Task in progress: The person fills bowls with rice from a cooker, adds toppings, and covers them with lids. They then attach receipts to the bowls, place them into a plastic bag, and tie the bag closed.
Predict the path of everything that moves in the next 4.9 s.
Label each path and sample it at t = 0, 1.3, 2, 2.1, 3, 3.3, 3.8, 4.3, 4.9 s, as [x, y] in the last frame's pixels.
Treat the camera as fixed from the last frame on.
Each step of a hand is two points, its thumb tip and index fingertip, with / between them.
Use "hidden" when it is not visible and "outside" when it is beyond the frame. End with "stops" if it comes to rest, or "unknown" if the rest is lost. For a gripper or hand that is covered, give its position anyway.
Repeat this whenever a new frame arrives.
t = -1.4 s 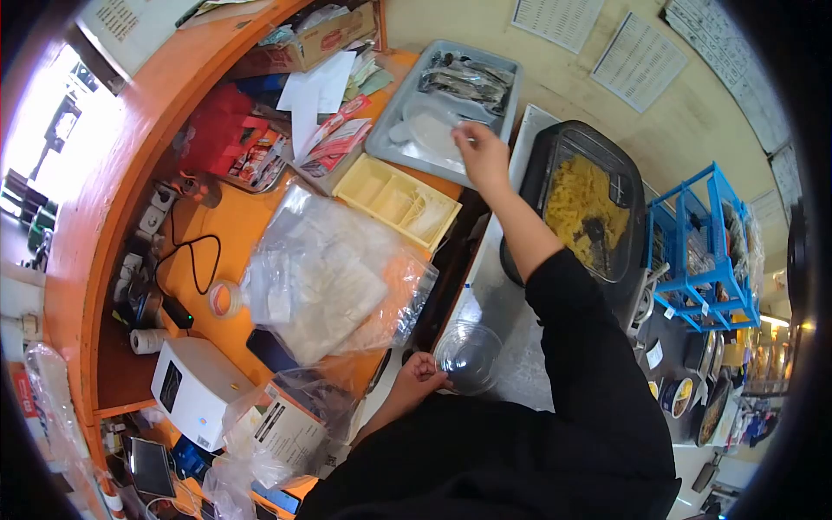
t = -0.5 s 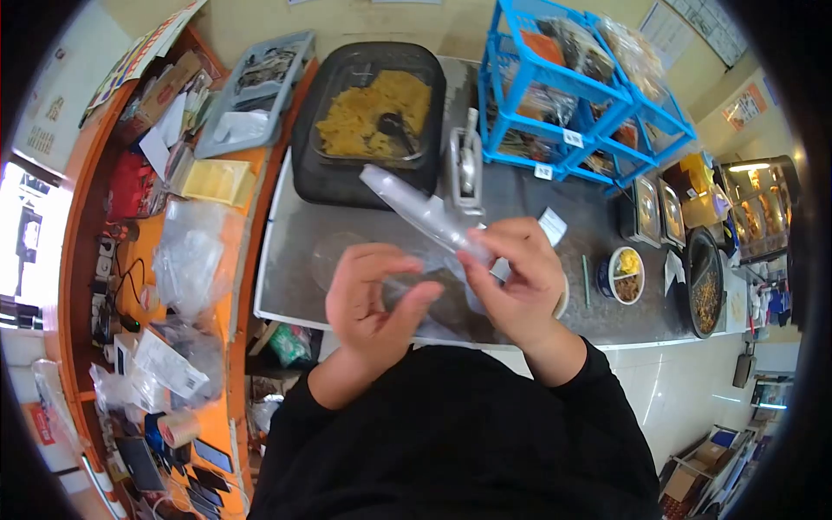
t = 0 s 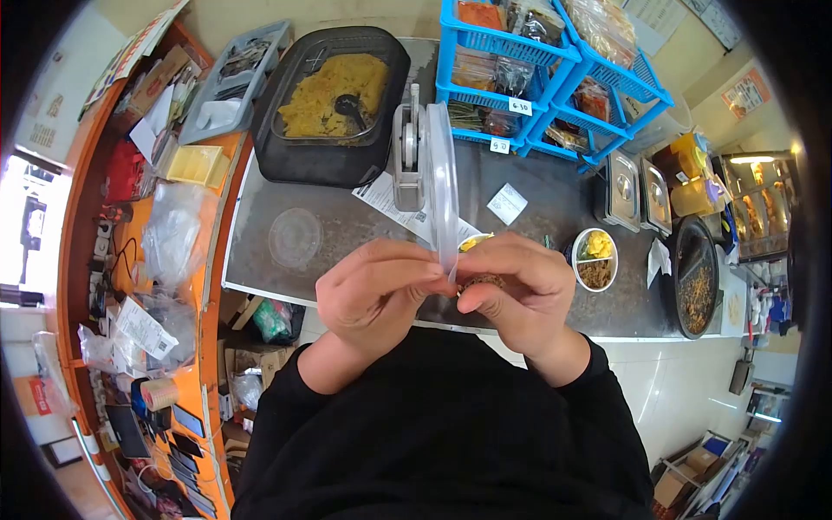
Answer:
clear round plastic lid: [438, 185] [398, 182] [485, 281] [487, 279] [492, 273] stops
clear round plastic lid: [447, 183] [446, 206] [516, 201] [516, 201] [516, 201] [516, 201] [516, 201] [515, 193] [603, 254]
left hand: [439, 278]/[432, 264] [348, 193]/[342, 191] [471, 322]/[475, 305] [480, 320]/[484, 289] [501, 315]/[501, 250] [499, 311]/[512, 256] [510, 306]/[522, 261] [520, 269]/[521, 222] [608, 289]/[621, 244]
right hand: [455, 301]/[460, 266] [428, 247]/[434, 248] [509, 284]/[506, 265] [505, 286]/[506, 266] [507, 291]/[520, 272] [506, 295]/[506, 282] [525, 223]/[542, 216] [526, 199]/[543, 190] [612, 269]/[624, 261]

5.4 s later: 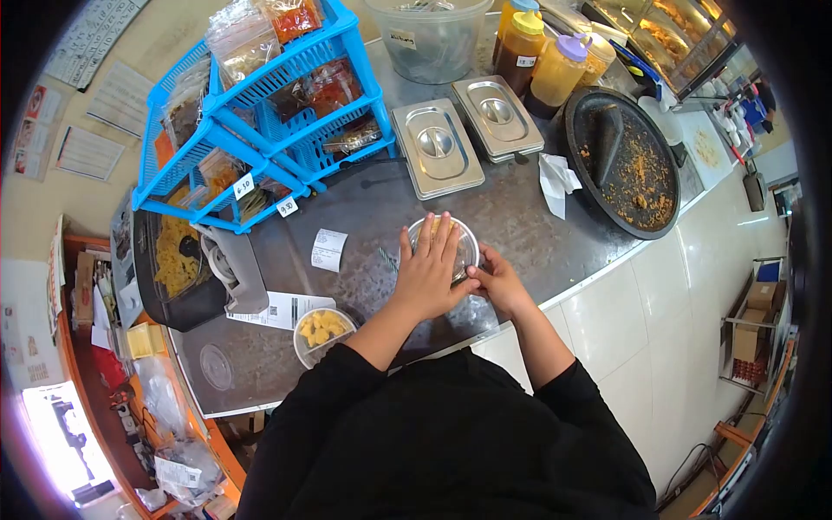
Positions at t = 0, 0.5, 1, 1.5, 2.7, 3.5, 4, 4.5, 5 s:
small white order receipt: [329, 250] [329, 250] [329, 250] [329, 250] [228, 326] [207, 315] [234, 318] [251, 377] [229, 369]
torn white receipt slip: hidden hidden hidden hidden hidden hidden [209, 396] [320, 354] [323, 351]
left hand: [474, 285]/[455, 227] [413, 227]/[405, 225] [407, 225]/[411, 235] [381, 223]/[364, 215] [166, 386]/[179, 379] [154, 344]/[166, 333] [182, 343]/[190, 335] [217, 386]/[222, 379] [198, 373]/[204, 364]
right hand: [467, 268]/[470, 246] [466, 262]/[469, 240] [443, 216]/[446, 213] [475, 209]/[478, 194] [210, 408]/[195, 398] [190, 369]/[186, 371] [217, 398]/[210, 397] [319, 353]/[320, 335] [323, 337]/[332, 317]

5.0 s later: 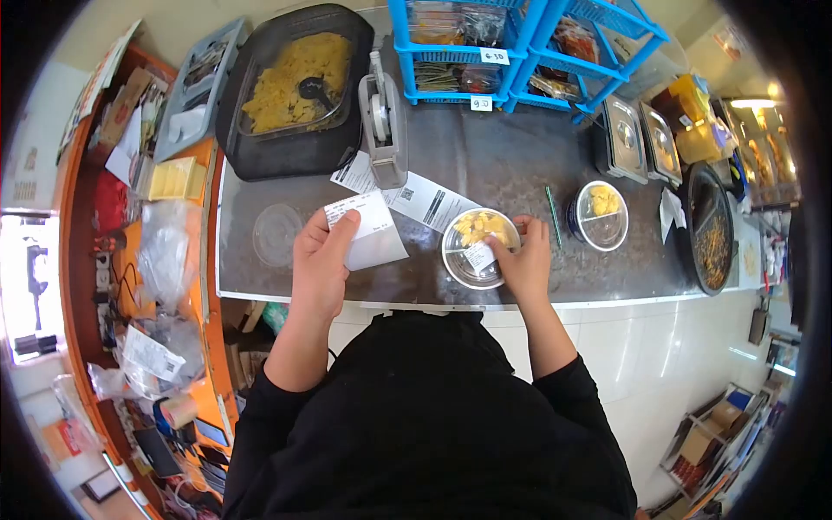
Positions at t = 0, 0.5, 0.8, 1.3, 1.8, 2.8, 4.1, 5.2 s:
small white order receipt: [367, 230] [478, 239] [528, 249] [555, 292] [523, 267] [458, 157] hidden hidden
torn white receipt slip: hidden hidden hidden hidden [628, 223] [611, 218] hidden hidden
left hand: [348, 210]/[361, 204] [481, 235]/[484, 227] [531, 269]/[529, 266] [561, 302]/[554, 292] [523, 281]/[524, 266] [416, 220]/[403, 203] [179, 285]/[180, 277] [185, 293]/[184, 285]
right hand: [493, 240]/[517, 223] [517, 269]/[531, 248] [566, 256]/[575, 238] [572, 292]/[571, 281] [636, 224]/[636, 218] [540, 251]/[546, 253] [162, 137]/[179, 136] [172, 261]/[168, 258]

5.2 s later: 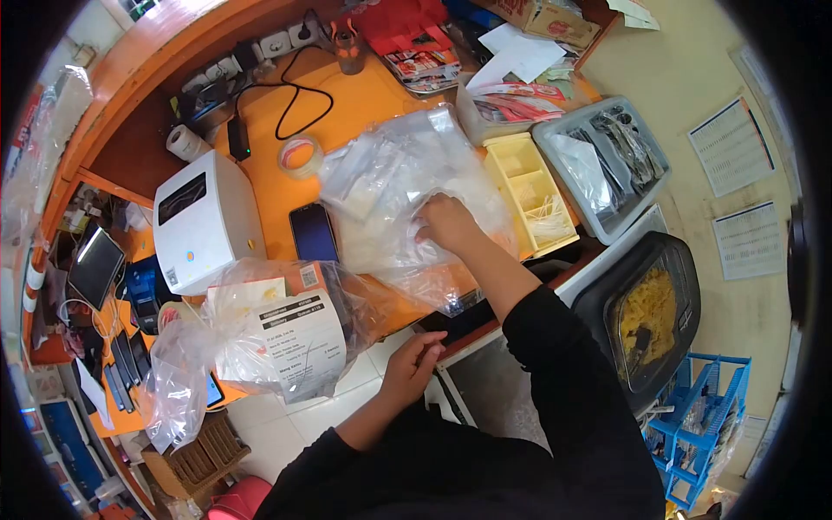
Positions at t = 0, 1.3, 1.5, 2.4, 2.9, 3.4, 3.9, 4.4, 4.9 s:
clear plastic carrier bag: [413, 214] [550, 406] [577, 381] [568, 413] [549, 395] [551, 394] [546, 401] [560, 394] [555, 443]
small translucent plastic packet: hidden hidden hidden [590, 175] [590, 175] [591, 172] [649, 159] [552, 382] hidden
left hand: [436, 349]/[441, 335] [467, 467]/[549, 375] [500, 408]/[523, 382] [475, 361]/[468, 359] [496, 393]/[515, 380] [505, 398]/[519, 383] [500, 387]/[510, 375] [540, 388]/[538, 394] [540, 430]/[537, 438]
right hand: [422, 236]/[417, 221] [654, 325]/[644, 328] [663, 345]/[655, 341] [636, 441]/[649, 445] [615, 186]/[610, 184] [615, 165]/[616, 168] [668, 176]/[657, 174] [544, 421]/[550, 414] [607, 511]/[619, 506]

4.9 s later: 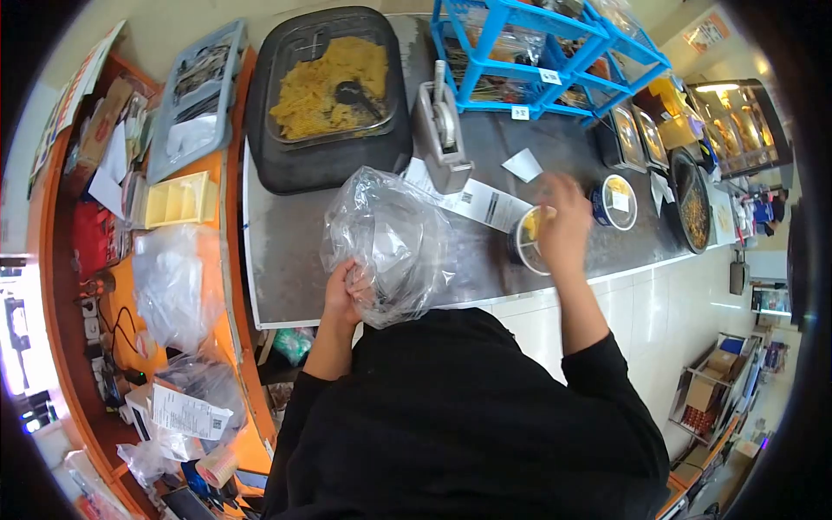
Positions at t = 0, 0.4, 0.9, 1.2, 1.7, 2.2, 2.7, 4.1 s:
clear round plastic lid: [541, 240] [538, 239] [403, 248] [390, 245] [394, 246] [394, 246] hidden hidden
clear round plastic lid: [619, 201] [619, 201] [619, 201] [619, 201] [617, 201] [516, 223] [363, 241] [363, 241]
paper bowl with egg and meat: [536, 240] [535, 240] [403, 249] [390, 246] [395, 247] [395, 247] hidden hidden
paper bowl with egg and meat: [615, 201] [615, 201] [615, 201] [615, 201] [614, 202] [516, 225] [363, 243] [363, 243]
torn white receipt slip: [532, 243] [544, 242] [414, 248] [393, 248] [397, 247] [397, 247] hidden hidden
torn white receipt slip: [620, 201] [620, 201] [620, 201] [620, 201] [618, 202] [533, 230] [392, 246] hidden
clear plastic carrier bag: [387, 244] [408, 239] [397, 238] [383, 247] [393, 245] [392, 254] [385, 255] [411, 251]
left hand: [352, 260]/[356, 268] [373, 252]/[377, 259] [359, 256]/[374, 260] [333, 274]/[337, 276] [341, 271]/[321, 271] [353, 286]/[333, 276] [358, 293]/[332, 277] [385, 244]/[376, 217]
right hand: [543, 203]/[548, 179] [564, 234]/[559, 232] [437, 217]/[431, 211] [423, 230]/[422, 220] [628, 217]/[619, 214] [557, 223]/[547, 214] [459, 213]/[468, 199] [462, 262]/[437, 221]

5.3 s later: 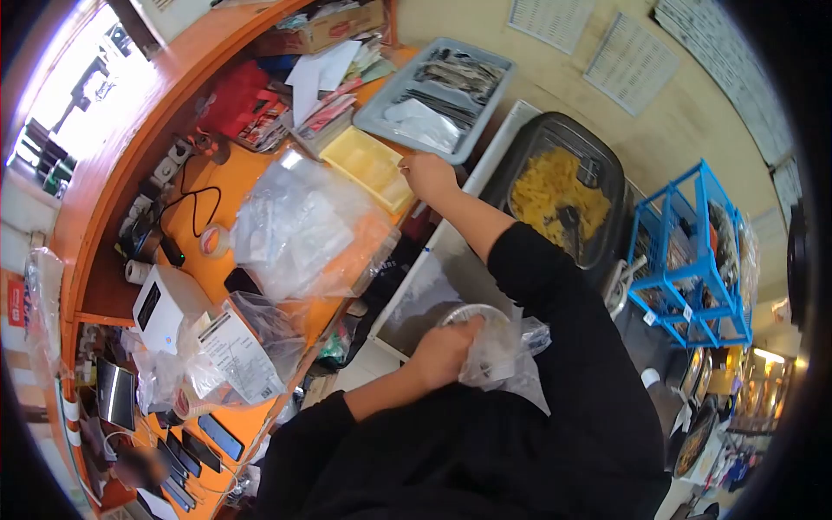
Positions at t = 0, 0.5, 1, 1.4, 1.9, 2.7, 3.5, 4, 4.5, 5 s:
clear round plastic lid: [473, 335] [473, 335] [473, 335] [473, 335] [473, 335] [473, 335] [504, 331] [492, 340] [503, 345] [503, 345]
paper bowl with egg and meat: [473, 338] [473, 338] [473, 338] [473, 338] [473, 338] [473, 338] [505, 332] [492, 341] [504, 348] [504, 348]
clear plastic carrier bag: [501, 351] [479, 348] [509, 341] [507, 337] [511, 377] [514, 370] [501, 370] [509, 329] [510, 341] [510, 341]
long printed receipt with QR code: [585, 355] [585, 355] [585, 355] [585, 355] [585, 355] [585, 355] [585, 355] [585, 355] [567, 366] [555, 402]
thin white zip tie: hidden [377, 163] [441, 145] [568, 342] [511, 349] [516, 347] hidden hidden hidden hidden
left hand: [478, 350]/[476, 329] [481, 351]/[479, 333] [490, 359]/[497, 340] [494, 353]/[495, 334] [499, 369]/[507, 361] [509, 356]/[506, 347] [500, 356]/[504, 346] [523, 363]/[492, 375] [561, 404]/[548, 398] [566, 365]/[567, 367]
right hand: [403, 176]/[405, 168] [376, 165]/[381, 160] [442, 144]/[439, 134] [586, 365]/[585, 356] [514, 350]/[510, 346] [524, 347]/[524, 339] [591, 340]/[590, 341] [588, 374]/[608, 357] [585, 392]/[590, 381] [565, 433]/[556, 428]

